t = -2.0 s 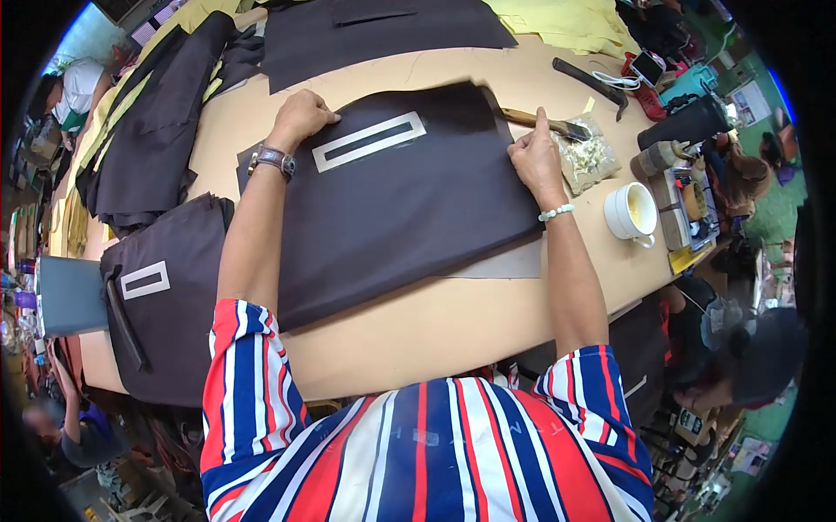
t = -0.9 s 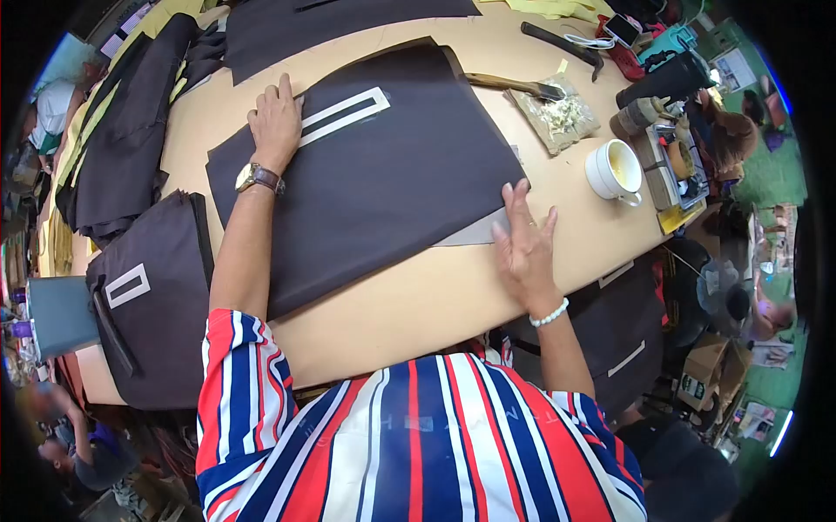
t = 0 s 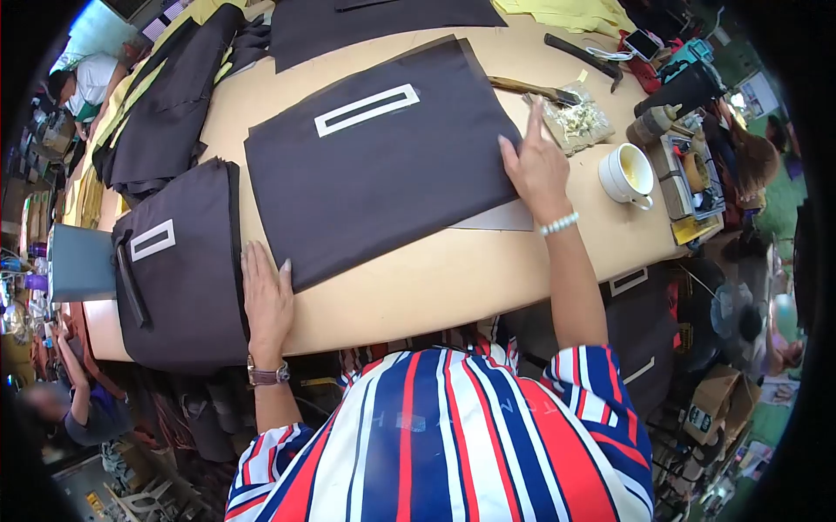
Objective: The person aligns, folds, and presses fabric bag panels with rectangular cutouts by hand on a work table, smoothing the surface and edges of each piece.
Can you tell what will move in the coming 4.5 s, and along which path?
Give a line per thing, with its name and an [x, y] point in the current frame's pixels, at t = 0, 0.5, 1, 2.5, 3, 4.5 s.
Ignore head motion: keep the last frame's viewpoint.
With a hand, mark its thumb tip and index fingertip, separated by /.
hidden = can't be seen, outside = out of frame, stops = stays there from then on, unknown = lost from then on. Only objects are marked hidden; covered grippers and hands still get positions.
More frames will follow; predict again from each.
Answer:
dark fabric panel with rectangular cutout: [381, 163] [387, 157] [532, 176] [616, 348] [632, 349] [632, 349]
left hand: [287, 261]/[253, 239] [276, 190]/[242, 177] [284, 192]/[291, 128] [572, 375]/[582, 353] [591, 362]/[599, 334] [206, 269]/[203, 266]
right hand: [506, 145]/[543, 105] [469, 104]/[524, 74] [648, 140]/[679, 117] [667, 315]/[684, 301] [693, 277]/[717, 288] [248, 252]/[211, 215]

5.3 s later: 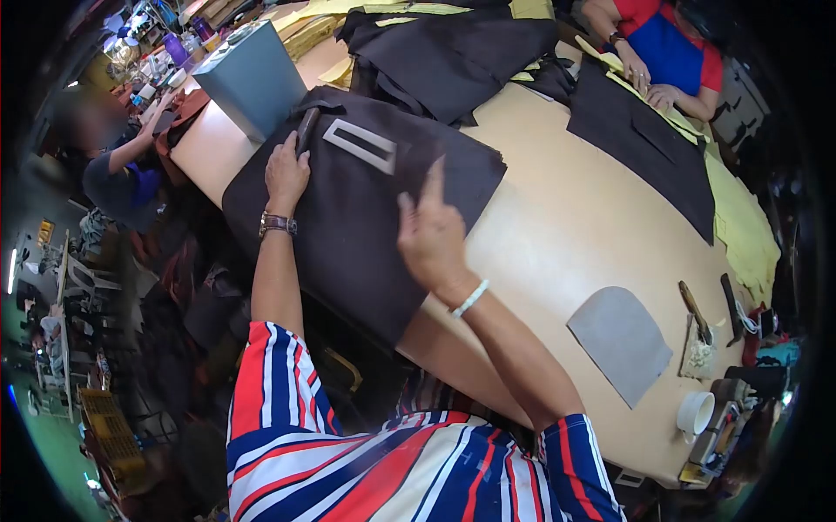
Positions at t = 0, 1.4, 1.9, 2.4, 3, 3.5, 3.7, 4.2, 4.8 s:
dark fabric panel with rectangular cutout: [366, 215] [585, 371] [601, 368] [622, 387] [599, 379] [604, 385] [605, 383] [610, 383] [612, 382]
left hand: [308, 153]/[293, 133] [538, 286]/[527, 273] [578, 298]/[577, 277] [576, 329]/[599, 295] [544, 315]/[544, 280] [547, 331]/[552, 292] [548, 342]/[551, 294] [547, 342]/[552, 294] [550, 342]/[559, 294]
right hand: [407, 204]/[447, 148] [644, 416]/[672, 418] [654, 389]/[683, 387] [700, 406]/[730, 387] [667, 384]/[700, 379] [674, 392]/[706, 385] [699, 423]/[721, 415] [686, 409]/[697, 414] [765, 423]/[767, 411]

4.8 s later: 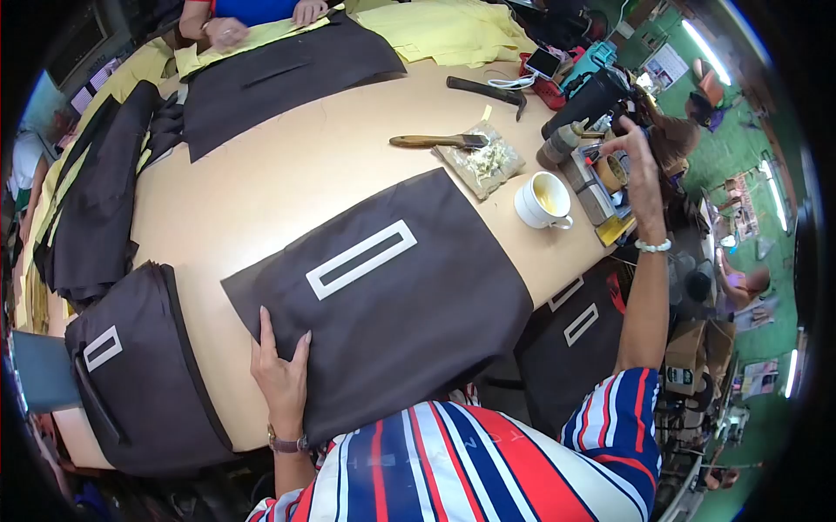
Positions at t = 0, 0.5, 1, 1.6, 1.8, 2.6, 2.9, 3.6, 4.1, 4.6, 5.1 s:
dark fabric panel with rectangular cutout: [389, 303] [369, 312] [368, 313] [364, 316] [369, 315] [391, 305] [390, 307] [369, 311] stops
right hand: [627, 135]/[616, 121] [435, 254]/[405, 241] [424, 255]/[411, 227] unknown

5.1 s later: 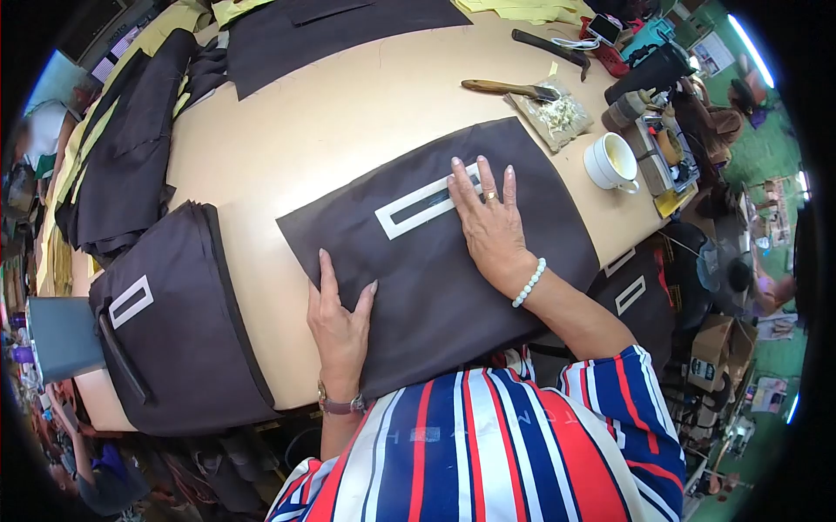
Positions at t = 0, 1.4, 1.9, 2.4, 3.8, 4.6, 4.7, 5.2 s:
dark fabric panel with rectangular cutout: [438, 258] [461, 251] [456, 255] [441, 260] [438, 267] [434, 267] [440, 265] [457, 253]
left hand: [368, 286]/[321, 250] [368, 287]/[320, 252] [367, 287]/[320, 251] [368, 288]/[322, 252] [369, 289]/[322, 253] [367, 287]/[320, 253] [368, 289]/[321, 254] [364, 304]/[297, 274]
right hand: [470, 216]/[456, 176] [599, 167]/[623, 157] [640, 176]/[631, 154] [510, 215]/[470, 185] [427, 227]/[414, 193] [422, 257]/[401, 223] [406, 257]/[389, 222] [576, 226]/[601, 199]

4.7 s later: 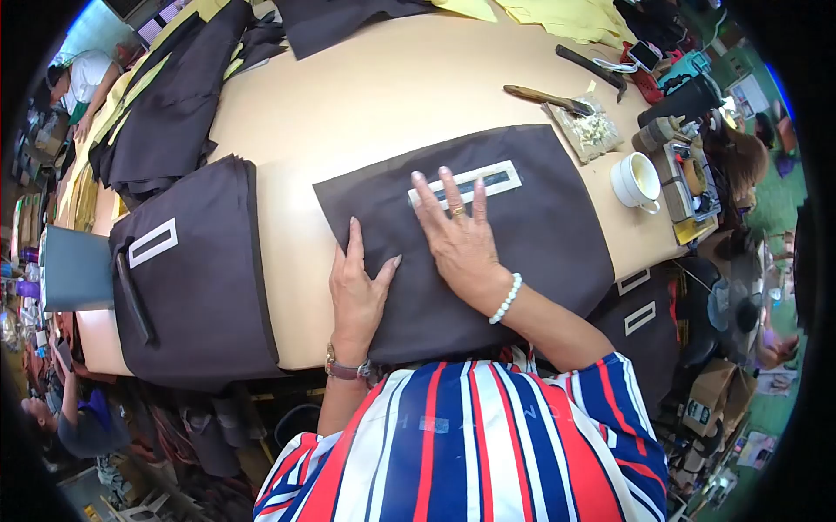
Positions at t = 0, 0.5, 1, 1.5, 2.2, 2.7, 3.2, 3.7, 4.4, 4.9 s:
dark fabric panel with rectangular cutout: [464, 248] [481, 239] [489, 245] [483, 248] [475, 240] [503, 258] [471, 207] [329, 35] [357, 106] [320, 9]
left hand: [392, 262]/[353, 221] [388, 271]/[327, 235] [372, 228]/[346, 201] [382, 236]/[378, 229] [357, 225]/[373, 209] [408, 251]/[395, 226] [300, 138]/[290, 105] unknown
right hand: [433, 236]/[422, 201] [596, 236]/[622, 213] [598, 234]/[623, 207] [572, 185]/[594, 158] [571, 180]/[591, 157] [610, 241]/[639, 218] [603, 88]/[601, 70] unknown

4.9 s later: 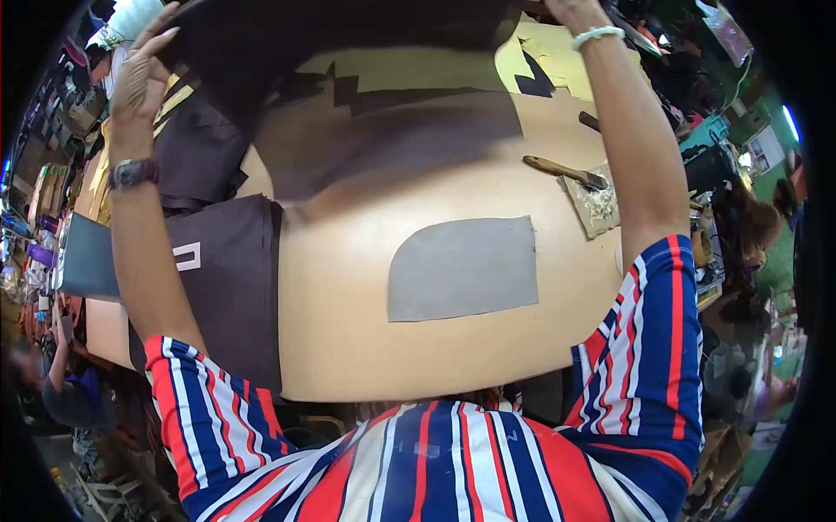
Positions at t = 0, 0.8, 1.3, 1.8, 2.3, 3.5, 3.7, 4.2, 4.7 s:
dark fabric panel with rectangular cutout: [353, 72] [420, 243] [412, 218] [401, 195] [400, 195] [416, 195] [421, 193] stops
gray piece with a rounded corner: [464, 270] [464, 270] [464, 270] [464, 270] [464, 270] [464, 270] [465, 273] [565, 308] [565, 308]
left hand: [165, 26]/[172, 6] [316, 289]/[308, 253] [304, 176]/[305, 163] [296, 155]/[295, 149] [297, 149]/[295, 140] [382, 127]/[370, 122] [382, 126]/[372, 120] [381, 123]/[371, 106] [430, 147]/[432, 116]
right hand: outside [546, 223]/[569, 195] [509, 137]/[534, 102] [484, 114]/[510, 84] [478, 110]/[503, 80] [536, 229]/[577, 196] [525, 258]/[565, 220] [452, 255]/[465, 201] [446, 285]/[462, 232]

